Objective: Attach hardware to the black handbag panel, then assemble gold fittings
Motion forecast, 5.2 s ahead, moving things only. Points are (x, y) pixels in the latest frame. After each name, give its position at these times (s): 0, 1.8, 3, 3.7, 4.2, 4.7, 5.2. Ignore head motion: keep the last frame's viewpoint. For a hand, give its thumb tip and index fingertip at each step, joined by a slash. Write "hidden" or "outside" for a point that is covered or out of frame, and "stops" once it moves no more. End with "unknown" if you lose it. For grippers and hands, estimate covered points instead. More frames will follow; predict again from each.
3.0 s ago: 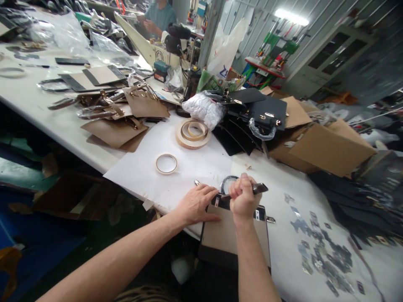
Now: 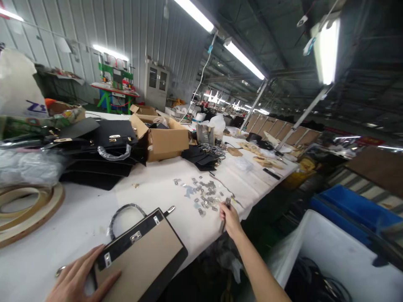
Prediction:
dark metal hand tool: (225, 216) hidden hidden (229, 201) stops
loose loop of tan tape: outside outside outside (126, 295) outside outside outside

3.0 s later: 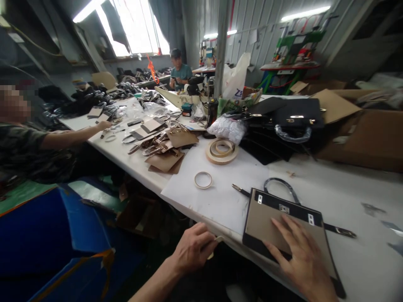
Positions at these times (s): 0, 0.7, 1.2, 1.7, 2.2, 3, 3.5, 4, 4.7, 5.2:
loose loop of tan tape: (214, 247) (289, 252) (264, 249) (242, 246) (221, 243) (215, 224) stops
small piece of tape: hidden hidden hidden hidden (355, 244) (318, 215) stops
left hand: (215, 238)/(214, 245) (284, 248)/(278, 253) (278, 249)/(271, 253) (291, 271)/(274, 275) (257, 218)/(256, 225) (267, 229)/(270, 234) stops
right hand: (269, 240)/(273, 219) (293, 260)/(288, 237) (286, 255)/(281, 255) (289, 275)/(289, 278) (348, 245)/(343, 240) (319, 214)/(315, 215) (319, 215)/(315, 215) unknown

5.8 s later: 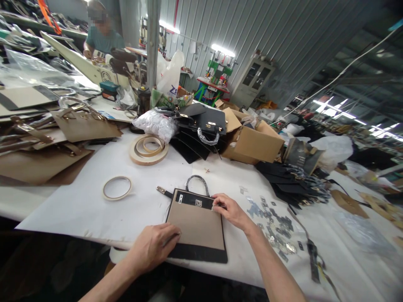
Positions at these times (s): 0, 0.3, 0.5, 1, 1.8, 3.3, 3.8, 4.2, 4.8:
loose loop of tan tape: (117, 255) (117, 255) (120, 255) (136, 275) (118, 288) (120, 283) (128, 290) (131, 290) (130, 288)
small piece of tape: hidden hidden hidden hidden hidden (205, 219) (199, 204) stops
left hand: (177, 236)/(181, 238) (178, 236)/(181, 239) (178, 236)/(184, 236) (175, 228)/(182, 215) (169, 250)/(180, 211) (173, 227)/(172, 235) (174, 239)/(178, 238) (173, 238)/(177, 238) (173, 239)/(182, 234)
right hand: (214, 208)/(213, 204) (213, 206)/(212, 197) (213, 205)/(212, 197) (216, 206)/(216, 198) (177, 238)/(169, 236) (201, 228)/(202, 218) (197, 203)/(199, 206) (195, 204)/(196, 206) (195, 202)/(193, 195)

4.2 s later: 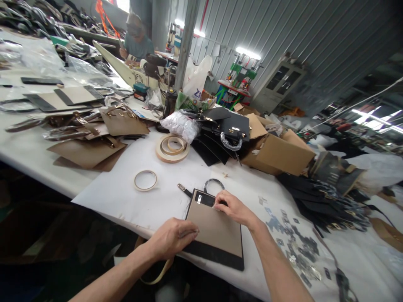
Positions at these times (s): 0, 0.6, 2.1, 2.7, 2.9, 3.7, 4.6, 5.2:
loose loop of tan tape: (159, 273) (158, 272) (148, 258) (135, 285) (133, 287) (125, 296) (123, 258) (123, 258)
left hand: (196, 234)/(199, 236) (196, 236)/(203, 233) (169, 201)/(171, 183) (188, 242)/(201, 205) (188, 254)/(207, 221) (179, 240)/(177, 249) (193, 254)/(196, 256) (193, 253)/(199, 255)
right hand: (216, 206)/(216, 208) (215, 204)/(213, 197) (155, 255)/(152, 257) (204, 251)/(206, 229) (198, 248)/(192, 243) (188, 284)/(182, 289) (211, 208)/(209, 207) (205, 204)/(204, 206)

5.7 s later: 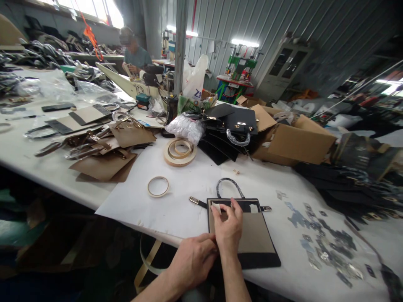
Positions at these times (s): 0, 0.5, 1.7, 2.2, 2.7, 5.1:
black and beige handbag panel: (242, 231) (242, 231) (242, 231) (242, 231) (242, 231) (272, 219)
loose loop of tan tape: (147, 263) (151, 261) hidden hidden hidden (132, 256)
right hand: (216, 206)/(219, 205) (219, 202)/(223, 198) (223, 210)/(223, 202) (230, 211)/(228, 203) (276, 238)/(273, 227) (300, 266)/(280, 234)

